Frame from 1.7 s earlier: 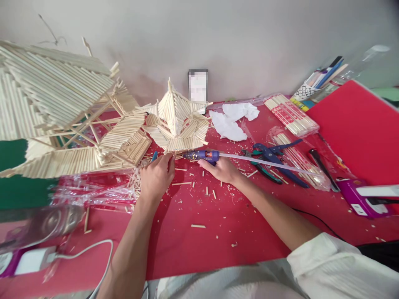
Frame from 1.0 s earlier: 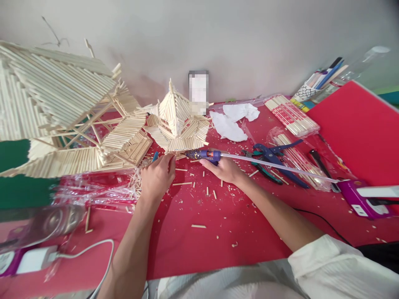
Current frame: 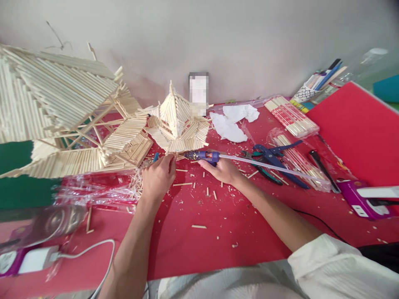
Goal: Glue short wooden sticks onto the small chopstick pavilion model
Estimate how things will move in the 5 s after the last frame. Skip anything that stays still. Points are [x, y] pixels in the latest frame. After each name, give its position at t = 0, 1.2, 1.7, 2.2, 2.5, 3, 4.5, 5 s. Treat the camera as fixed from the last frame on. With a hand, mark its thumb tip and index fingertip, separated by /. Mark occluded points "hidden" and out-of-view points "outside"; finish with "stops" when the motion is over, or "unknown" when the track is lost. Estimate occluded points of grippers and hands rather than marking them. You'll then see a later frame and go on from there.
left hand: [172, 159]/[172, 159] [173, 159]/[172, 159] [173, 159]/[172, 160] [173, 160]/[172, 159] [178, 160]/[174, 156] [179, 154]/[178, 159] [175, 166]/[175, 162] [177, 164]/[177, 160]
right hand: [199, 161]/[202, 162] [198, 161]/[202, 162] [196, 161]/[200, 161] [198, 162]/[204, 165] [200, 163]/[208, 166] [200, 165]/[209, 168] [198, 165]/[204, 167] [196, 165]/[201, 167]

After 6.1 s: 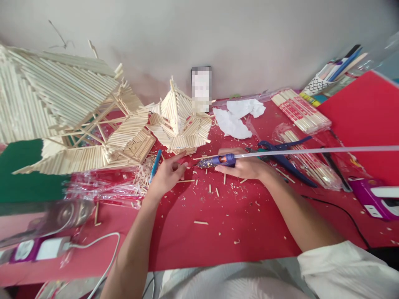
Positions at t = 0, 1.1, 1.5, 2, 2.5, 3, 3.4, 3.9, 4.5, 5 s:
blue hot glue gun: [221, 160] [229, 160] [228, 161] [227, 163] [228, 163] [228, 163] [226, 164] [215, 159] [207, 157] [206, 157]
short wooden stick: hidden hidden hidden hidden [172, 160] [172, 160] [172, 159] [178, 158] [178, 153] [178, 154]
left hand: [189, 163]/[186, 152] [179, 171]/[185, 166] [186, 174]/[185, 156] [188, 174]/[184, 153] [189, 186]/[193, 179] [166, 168]/[166, 172] [172, 161]/[167, 165] [176, 159]/[171, 163] [174, 155]/[167, 163] [175, 154]/[168, 162]
right hand: [214, 167]/[221, 168] [224, 169]/[222, 168] [224, 171]/[223, 171] [224, 173]/[225, 174] [223, 174]/[224, 175] [223, 175]/[225, 175] [222, 174]/[222, 174] [207, 164]/[213, 164] [198, 162]/[203, 163] [198, 161]/[203, 163]

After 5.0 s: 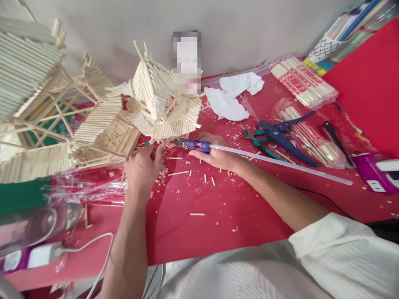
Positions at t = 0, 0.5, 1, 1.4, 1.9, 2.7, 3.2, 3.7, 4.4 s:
blue hot glue gun: [198, 145] [199, 145] [202, 145] [201, 142] [200, 144] [201, 142] [201, 143] [200, 142] [204, 137]

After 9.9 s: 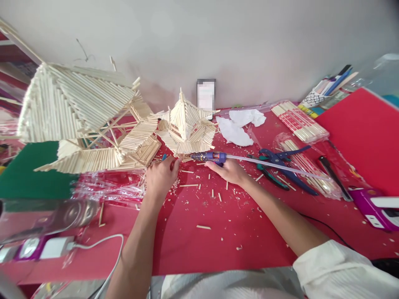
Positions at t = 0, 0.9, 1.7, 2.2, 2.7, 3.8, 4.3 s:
blue hot glue gun: [214, 157] [215, 157] [213, 156] [214, 157] [218, 155] [213, 157] [229, 165]
left hand: [178, 159]/[174, 164] [177, 159]/[173, 164] [179, 159]/[174, 165] [175, 159]/[171, 165] [171, 159]/[169, 165] [172, 160]/[170, 165] [169, 159]/[166, 164]
right hand: [206, 163]/[205, 166] [208, 164]/[209, 168] [206, 162]/[205, 168] [208, 164]/[208, 172] [211, 161]/[212, 167] [205, 160]/[206, 168] [231, 173]/[230, 179]

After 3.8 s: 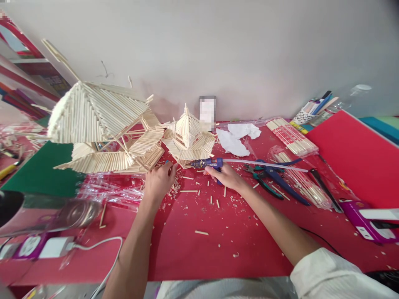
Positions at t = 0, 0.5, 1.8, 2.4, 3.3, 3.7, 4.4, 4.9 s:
blue hot glue gun: [213, 164] [227, 170] [230, 169] [226, 162] stops
left hand: [175, 166]/[172, 170] [172, 165]/[169, 169] [167, 164]/[164, 167] [176, 184]/[178, 183] [182, 189]/[185, 187] [174, 187]/[182, 190] [177, 190]/[180, 193] [212, 189]/[214, 186]
right hand: [205, 167]/[206, 175] [228, 179]/[228, 186] [238, 178]/[238, 172] [229, 169]/[232, 161] [225, 187]/[227, 187] [218, 198]/[221, 193] [214, 190]/[217, 190] [214, 185]/[216, 183]

